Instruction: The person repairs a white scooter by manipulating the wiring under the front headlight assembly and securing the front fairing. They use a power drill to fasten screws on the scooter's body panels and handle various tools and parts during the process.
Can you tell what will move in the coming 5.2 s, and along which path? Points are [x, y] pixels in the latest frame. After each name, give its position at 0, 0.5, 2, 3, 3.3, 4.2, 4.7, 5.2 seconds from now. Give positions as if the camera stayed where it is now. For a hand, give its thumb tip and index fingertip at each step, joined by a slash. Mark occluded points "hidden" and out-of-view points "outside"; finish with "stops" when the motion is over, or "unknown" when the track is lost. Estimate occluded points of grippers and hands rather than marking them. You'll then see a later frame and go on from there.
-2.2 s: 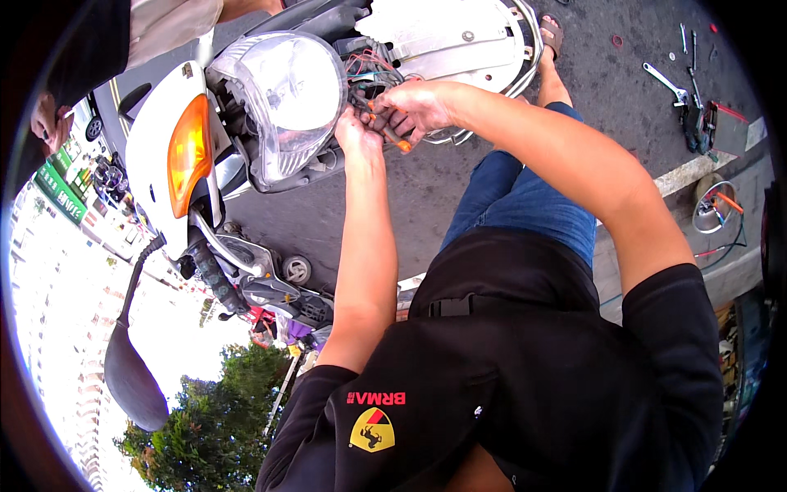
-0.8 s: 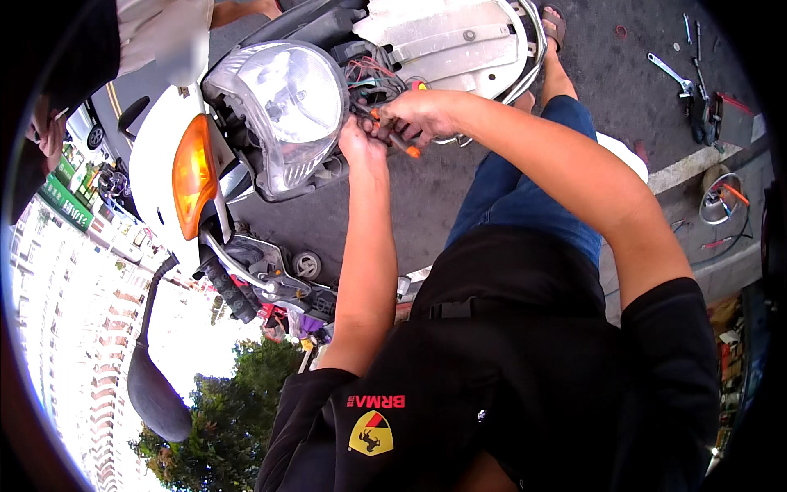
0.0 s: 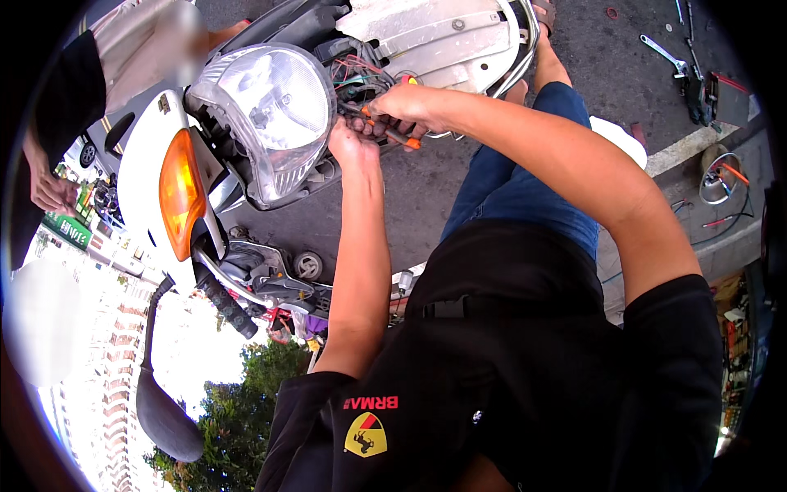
orange-handled needle-nose pliers: [382, 125] [386, 122] [370, 111] [499, 47] [576, 0] outside hidden hidden
scooter wiring bundle: [358, 81] [360, 82] [354, 84] [366, 86] [374, 93] stops
left hand: [339, 113]/[345, 114] [335, 111]/[341, 104] [332, 110]/[334, 101] [345, 110]/[345, 103] [346, 115]/[343, 107] [647, 60]/[641, 50] [467, 139]/[463, 138] [496, 142]/[487, 145]
right hand: [371, 116]/[376, 129] [376, 115]/[383, 132] [389, 126]/[390, 108] [514, 66]/[511, 58] [588, 13]/[593, 17] outside outside outside

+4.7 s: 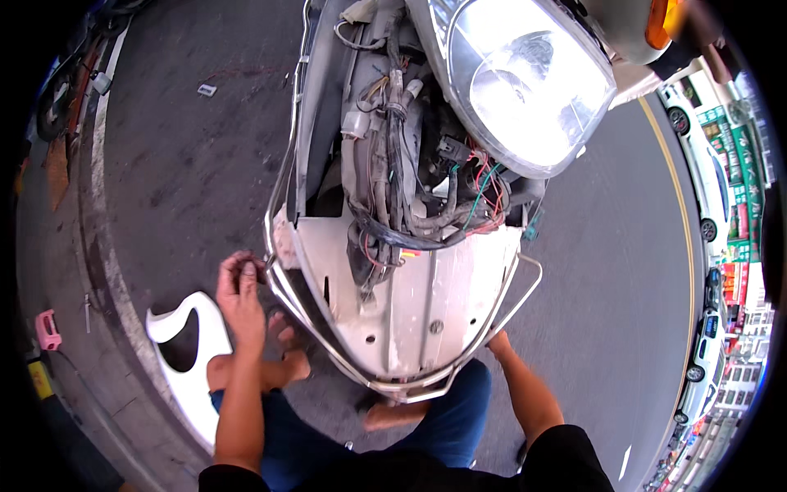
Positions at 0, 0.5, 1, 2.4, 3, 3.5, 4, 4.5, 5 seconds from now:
scooter wiring bundle: [430, 209] [430, 209] [431, 161] [426, 150] [418, 145] [409, 137] [416, 145] [413, 151] [408, 147]
left hand: [253, 269]/[254, 261] [264, 337]/[258, 321] [397, 103]/[391, 53] [426, 119]/[424, 91] [408, 99]/[424, 69] [415, 112]/[420, 81] [411, 102]/[407, 77] [415, 107]/[409, 83] [426, 100]/[427, 64]
right hand: [485, 325]/[484, 327] [500, 267]/[496, 266] [531, 208]/[540, 189] [480, 169]/[489, 148] [462, 166]/[465, 137] [451, 157]/[451, 126] [468, 175]/[474, 152] [457, 198]/[469, 164] [448, 183]/[464, 143]

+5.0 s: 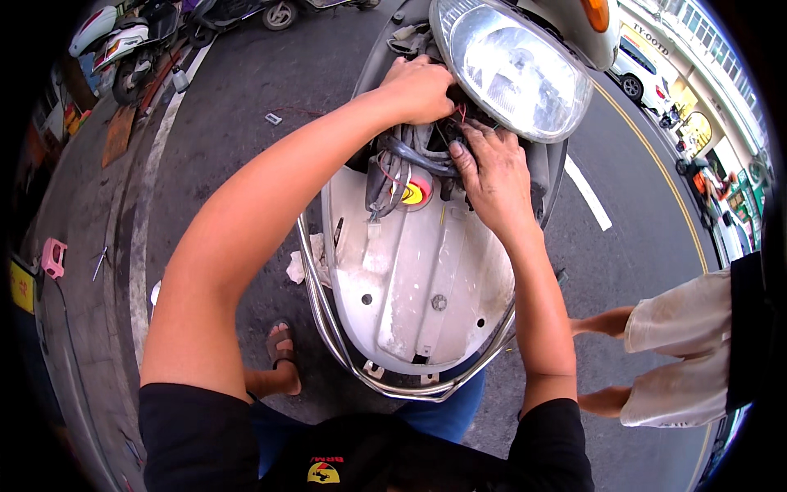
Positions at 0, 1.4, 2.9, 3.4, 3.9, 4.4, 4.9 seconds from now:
scooter wiring bundle: [430, 144] [437, 146] [451, 146] [440, 143] stops
left hand: [446, 108]/[448, 86] [440, 104]/[452, 97] [439, 79]/[439, 67] [374, 137]/[355, 97] [301, 206]/[296, 163] [300, 211]/[294, 177] [303, 206]/[296, 184]
right hand: [455, 149]/[469, 126] [462, 158]/[472, 139] [546, 181]/[544, 164] [523, 284]/[530, 273] [601, 195]/[657, 159] [567, 160]/[620, 121] [604, 187]/[649, 138]

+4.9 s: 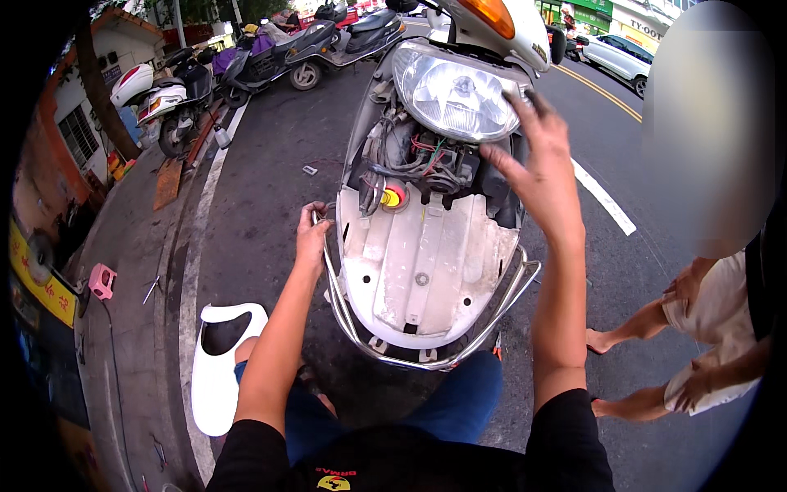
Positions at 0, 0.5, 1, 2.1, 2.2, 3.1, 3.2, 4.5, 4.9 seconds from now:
white scooter front fairing: [216, 374] [216, 374] [216, 374] [216, 374] [216, 374] [228, 347] [253, 350] hidden [423, 250]
left hand: [332, 222]/[327, 206] [337, 220]/[333, 206] [327, 211]/[330, 203] [341, 208]/[343, 204] [342, 207]/[342, 202] [260, 306]/[253, 295] [250, 333]/[241, 323] unknown
right hand: [505, 148]/[531, 98] [441, 187]/[439, 160] [436, 285]/[447, 241] [437, 239]/[440, 218] [439, 232]/[442, 211] [507, 323]/[522, 309] [485, 322]/[499, 309] [549, 204]/[548, 181] [578, 243]/[560, 224]

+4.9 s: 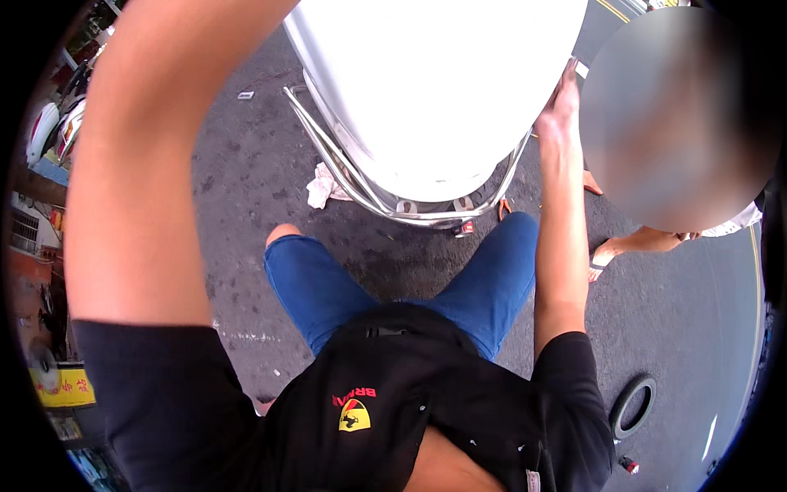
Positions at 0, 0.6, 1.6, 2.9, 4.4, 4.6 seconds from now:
white scooter front fairing: [430, 74] [409, 30] [399, 46] [402, 64] [412, 70] [423, 53]
left hand: outside [311, 35]/[296, 37] [323, 29]/[303, 30] [334, 31]/[304, 30] [308, 33]/[303, 34] [296, 13]/[302, 9]
right hand: [572, 63]/[545, 49] [536, 99]/[514, 96] [528, 83]/[521, 86] [526, 32]/[509, 37] [436, 125]/[469, 79] [424, 111]/[456, 65]

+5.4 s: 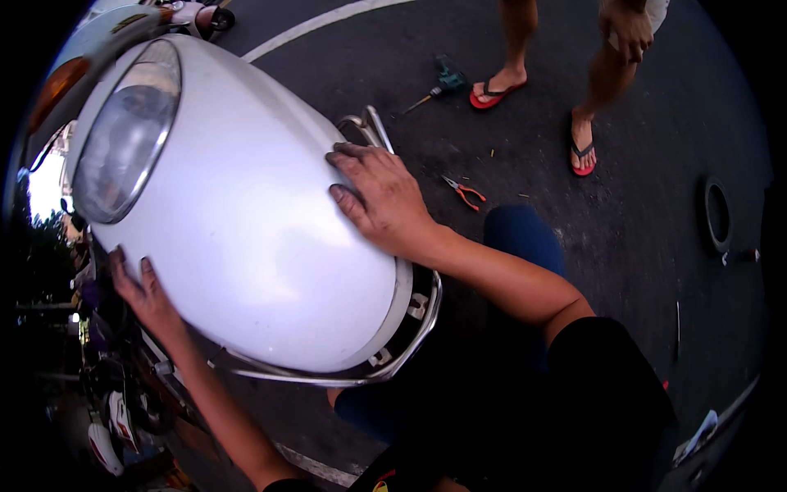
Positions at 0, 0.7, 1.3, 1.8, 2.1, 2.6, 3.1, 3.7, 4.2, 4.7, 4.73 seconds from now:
white scooter front fairing: [252, 215] [137, 198] [151, 197] [136, 106] [150, 100] [165, 94] [116, 57] [116, 57] hidden hidden hidden
white scooter handlebar assembly: hidden hidden hidden hidden hidden hidden [107, 86] hidden [99, 44] stops
left hand: [144, 259]/[119, 248] [152, 250]/[126, 250] [145, 163]/[127, 209] [140, 164]/[106, 235] [147, 173]/[116, 230] [165, 130]/[168, 184] outside outside outside outside outside/[346, 2]
right hand: [339, 191]/[340, 156] [430, 260]/[418, 231] [702, 221]/[692, 224] [568, 13]/[571, 28] outside [185, 7]/[194, 6] [164, 62]/[160, 84] [141, 4]/outside [176, 5]/[191, 5] [242, 68]/[251, 72] [242, 76]/[251, 82]

